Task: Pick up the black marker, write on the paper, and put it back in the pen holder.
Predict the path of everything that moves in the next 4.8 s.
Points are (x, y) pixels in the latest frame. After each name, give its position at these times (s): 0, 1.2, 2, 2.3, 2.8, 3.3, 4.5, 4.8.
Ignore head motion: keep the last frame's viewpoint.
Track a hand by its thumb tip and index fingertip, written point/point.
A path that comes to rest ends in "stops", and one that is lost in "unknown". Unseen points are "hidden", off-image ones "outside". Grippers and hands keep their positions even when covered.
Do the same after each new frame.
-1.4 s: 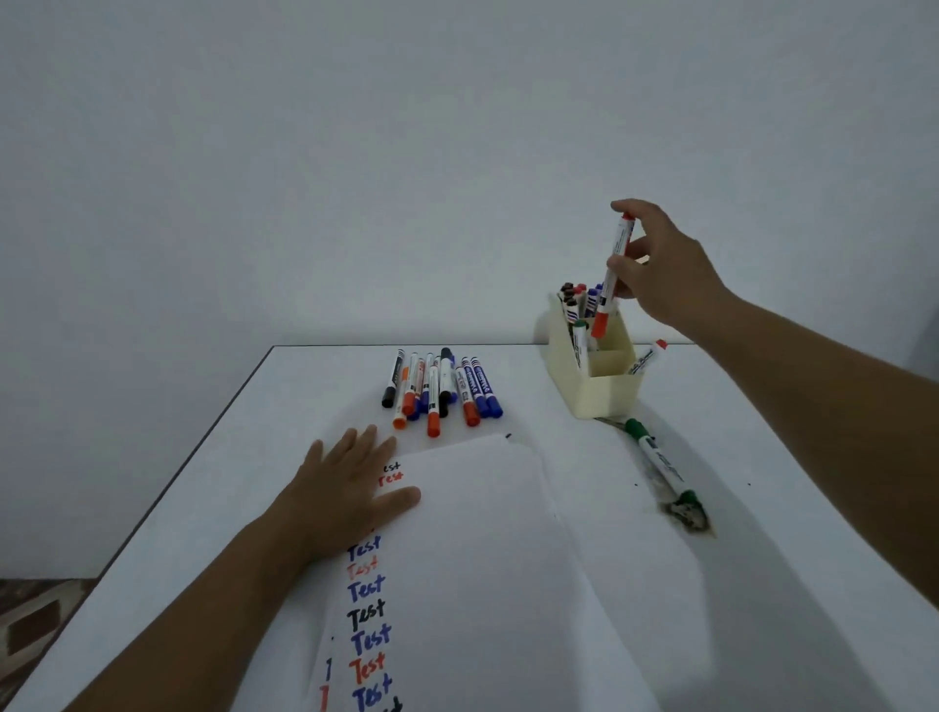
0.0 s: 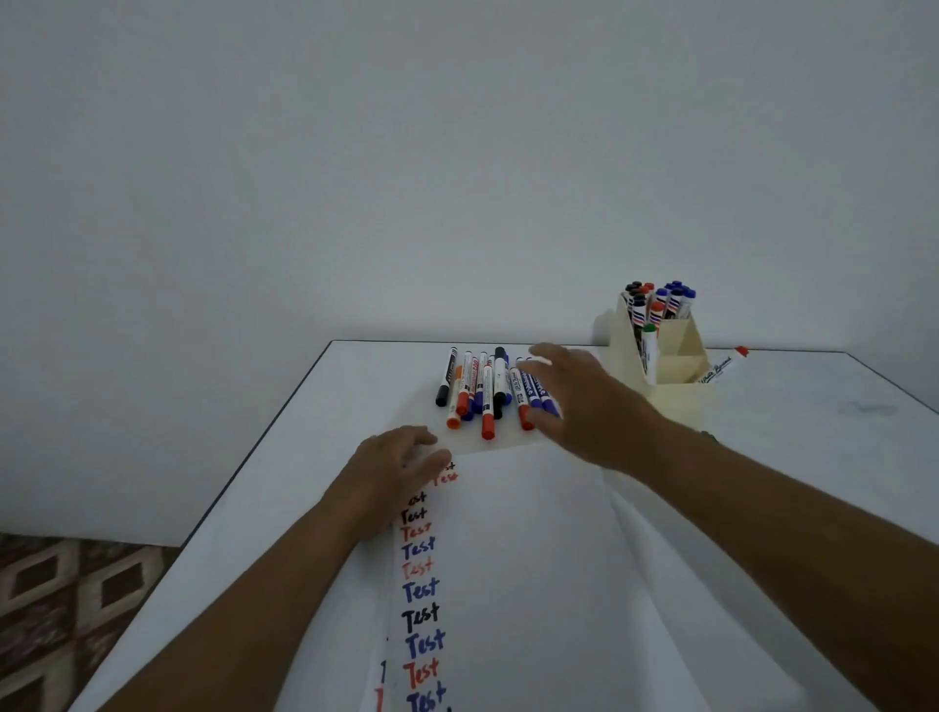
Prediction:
black and white marker: (446, 377) (421, 368) (490, 399) (511, 419) (480, 436) (476, 440) (484, 437) (491, 434)
left hand: (449, 450)/(438, 439) (384, 395)/(394, 403) (439, 428)/(442, 420) (363, 435)/(386, 402) (414, 440)/(412, 420) (422, 469)/(413, 427) stops
right hand: (529, 411)/(522, 358) (496, 487)/(508, 443) (504, 369)/(487, 390) (491, 419)/(501, 406) (452, 462)/(465, 438) (448, 468)/(464, 445) (455, 465)/(470, 445) (461, 459)/(477, 439)

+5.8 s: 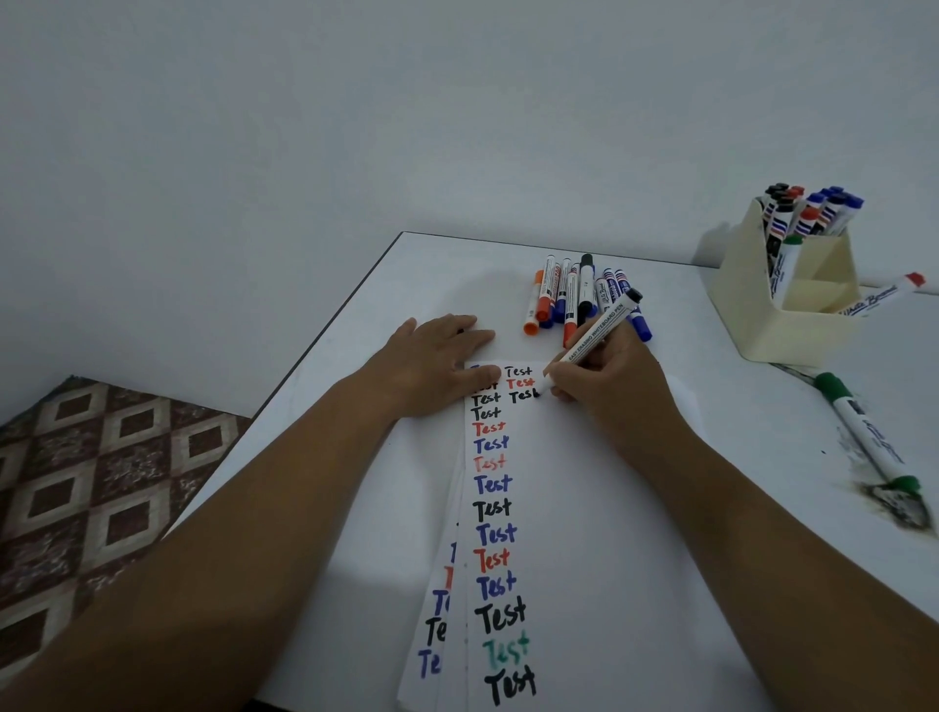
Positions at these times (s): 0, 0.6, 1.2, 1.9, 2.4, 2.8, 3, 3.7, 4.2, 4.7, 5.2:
black and white marker: (594, 335) (604, 331) (586, 339) (567, 351) (573, 340) (594, 326) (680, 263) (837, 229) hidden hidden hidden
black marker cap: hidden (452, 338) (481, 341) (497, 346) (508, 347) (533, 351) (614, 305) hidden hidden hidden hidden
left hand: (493, 365)/(486, 330) (451, 336)/(452, 326) (476, 343)/(489, 333) (490, 340)/(500, 356) (522, 356)/(514, 326) (524, 383)/(488, 323) (526, 381)/(490, 321) (527, 381)/(492, 321) (528, 381)/(493, 319) (528, 357)/(489, 320) (554, 321)/(542, 301)
right hand: (550, 369)/(570, 347) (563, 353)/(576, 337) (571, 349)/(582, 329) (551, 354)/(566, 347) (570, 344)/(571, 333) (600, 322)/(640, 283) (683, 250)/(726, 200) (857, 204)/(855, 183) (734, 272)/(731, 211) (591, 386)/(586, 372) (592, 386)/(586, 370)

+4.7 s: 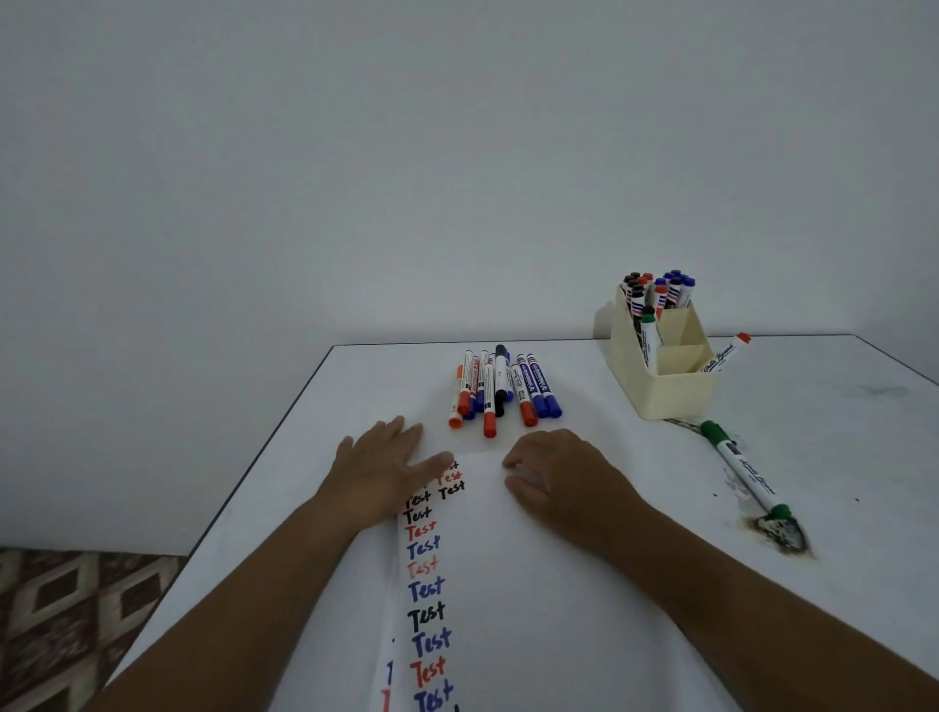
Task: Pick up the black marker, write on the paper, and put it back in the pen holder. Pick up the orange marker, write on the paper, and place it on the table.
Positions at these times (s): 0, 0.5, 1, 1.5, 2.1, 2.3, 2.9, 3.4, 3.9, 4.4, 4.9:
orange and white marker: (458, 399) (457, 388) (439, 396) (405, 398) (454, 399) (473, 407) (480, 418) (507, 431) (493, 443) (484, 451) (486, 454)
orange marker cap: (459, 371) (460, 372) (451, 375) (431, 422) (413, 457) (425, 441) (394, 450) (392, 443) stops
left hand: (450, 454)/(416, 421) (472, 414)/(461, 396) (429, 416)/(426, 411) (377, 366)/(369, 345) (433, 431)/(402, 355) (429, 446)/(430, 424) (437, 460)/(418, 391) (422, 469)/(403, 416) (419, 471)/(418, 429) (424, 484)/(420, 434) (423, 485)/(419, 433)
right hand: (509, 471)/(507, 457) (511, 471)/(507, 454) (511, 469)/(507, 453) (504, 479)/(505, 455) (413, 420)/(428, 391) (455, 402)/(453, 397) (479, 406)/(480, 401) (503, 416)/(504, 414) (458, 459)/(473, 440) (447, 474)/(461, 457) (451, 474)/(468, 453)

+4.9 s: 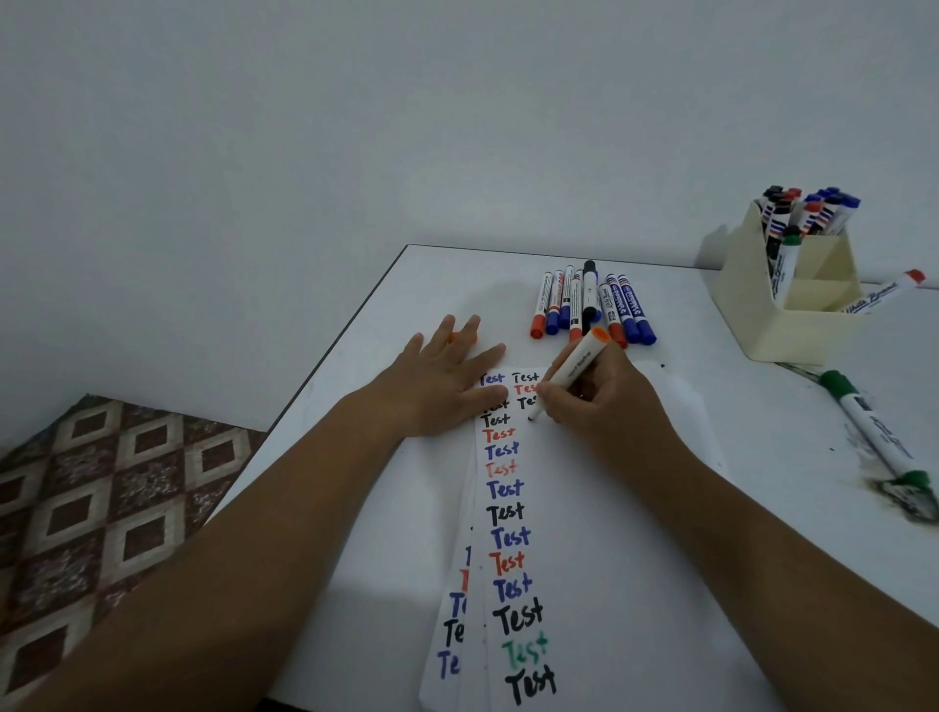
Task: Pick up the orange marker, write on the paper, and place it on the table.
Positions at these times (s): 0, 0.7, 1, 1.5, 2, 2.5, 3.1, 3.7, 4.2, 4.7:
orange and white marker: (572, 370) (583, 364) (583, 366) (586, 360) (599, 355) (580, 357) (560, 364) (558, 368) (563, 364) (569, 348)
orange marker cap: (472, 341) (472, 341) (472, 341) (470, 346) (467, 352) (476, 348) (496, 356) (498, 362) (501, 360) (513, 340)
left hand: (502, 391)/(500, 340) (502, 391)/(499, 341) (501, 390)/(499, 340) (502, 391)/(500, 342) (458, 357)/(471, 334) (464, 346)/(475, 337) (481, 357)/(496, 346) (486, 354)/(501, 359) (491, 349)/(504, 356) (519, 338)/(521, 318)
right hand: (538, 382)/(558, 364) (548, 374)/(568, 358) (547, 376)/(568, 360) (550, 371)/(569, 358) (567, 363)/(577, 348) (565, 364)/(579, 341) (551, 370)/(563, 354) (544, 374)/(562, 361) (556, 370)/(568, 358) (585, 347)/(580, 343)

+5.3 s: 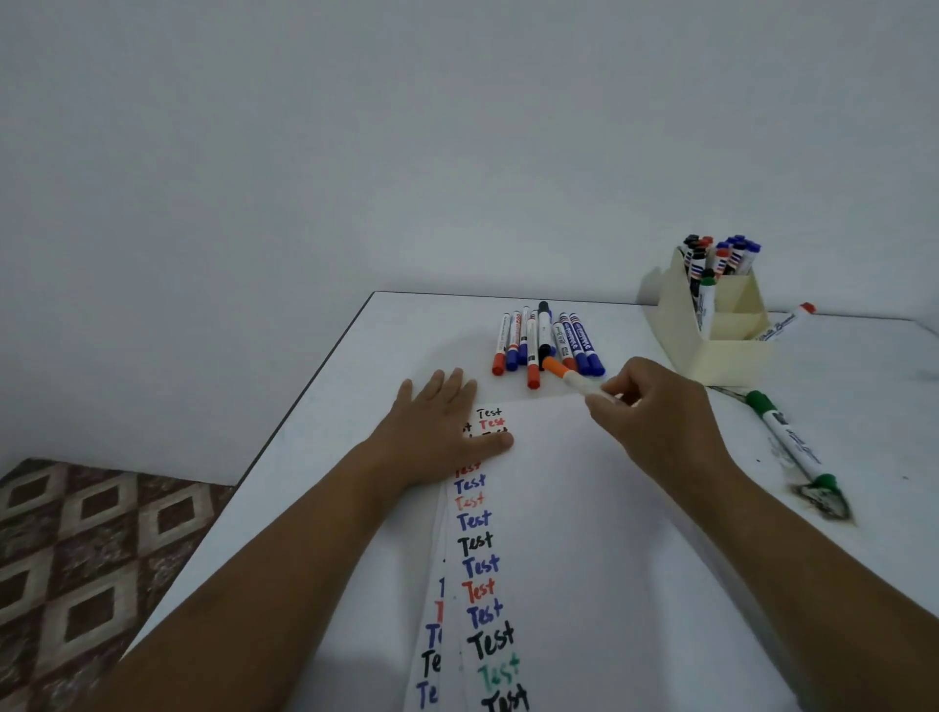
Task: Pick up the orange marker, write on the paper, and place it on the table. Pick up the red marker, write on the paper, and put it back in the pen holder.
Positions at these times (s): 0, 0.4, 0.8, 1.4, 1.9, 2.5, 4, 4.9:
orange and white marker: (584, 386) (751, 410) (781, 434) stops
orange marker cap: (555, 367) (726, 383) (756, 407) stops
red marker with striped label: (533, 352) (533, 352) (533, 352) (533, 352) (533, 352) (546, 332) (518, 364) (547, 392)
red marker cap: (533, 377) (533, 377) (533, 377) (533, 377) (533, 377) (556, 316) hidden hidden
left hand: (508, 439)/(471, 378) (504, 439)/(471, 379) (507, 442)/(472, 379) (509, 436)/(474, 376) (494, 411)/(462, 367) (477, 400)/(466, 356) (483, 388)/(479, 392) (474, 421)/(464, 373)
right hand: (593, 396)/(609, 406) (762, 429)/(783, 440) (782, 445)/(798, 443) (670, 380)/(671, 362) (562, 379)/(527, 359) (553, 329)/(548, 317) (506, 368)/(507, 359) (514, 413)/(532, 388)

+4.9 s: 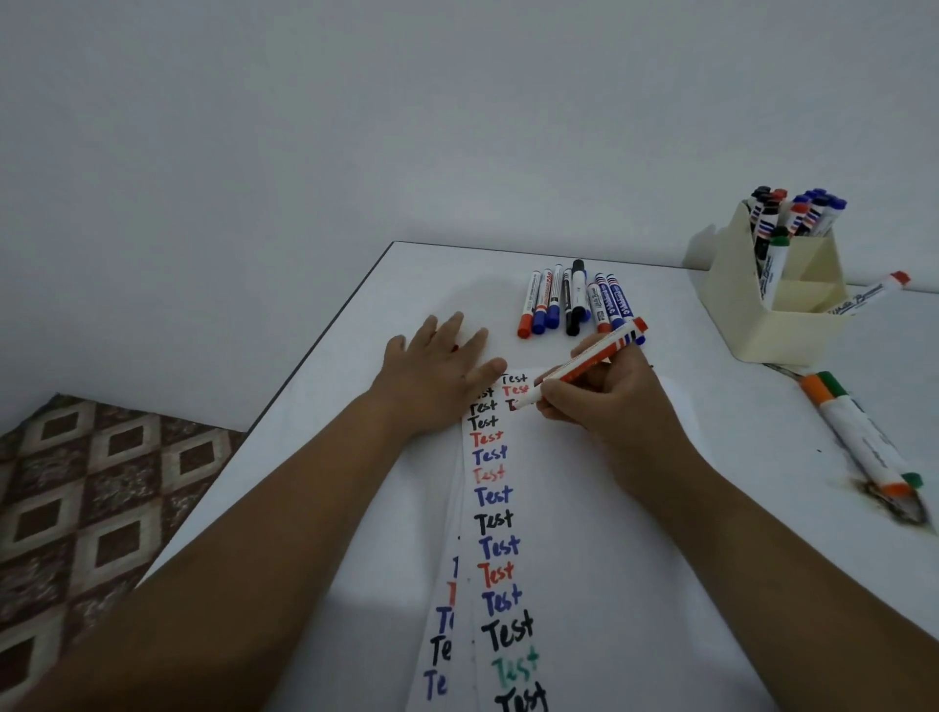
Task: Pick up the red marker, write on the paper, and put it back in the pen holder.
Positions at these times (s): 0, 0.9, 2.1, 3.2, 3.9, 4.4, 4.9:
red marker with striped label: (582, 360) (570, 361) (577, 357) (593, 350) (603, 346) (609, 350) (587, 359)
left hand: (496, 387)/(487, 335) (499, 377)/(483, 329) (501, 373)/(482, 329) (502, 374)/(483, 330) (475, 346)/(467, 316) (488, 341)/(491, 319) (496, 353)/(504, 339)
right hand: (542, 382)/(565, 355) (523, 385)/(535, 372) (530, 385)/(542, 370) (545, 377)/(558, 363) (553, 372)/(564, 357) (592, 346)/(589, 332) (572, 357)/(573, 347)

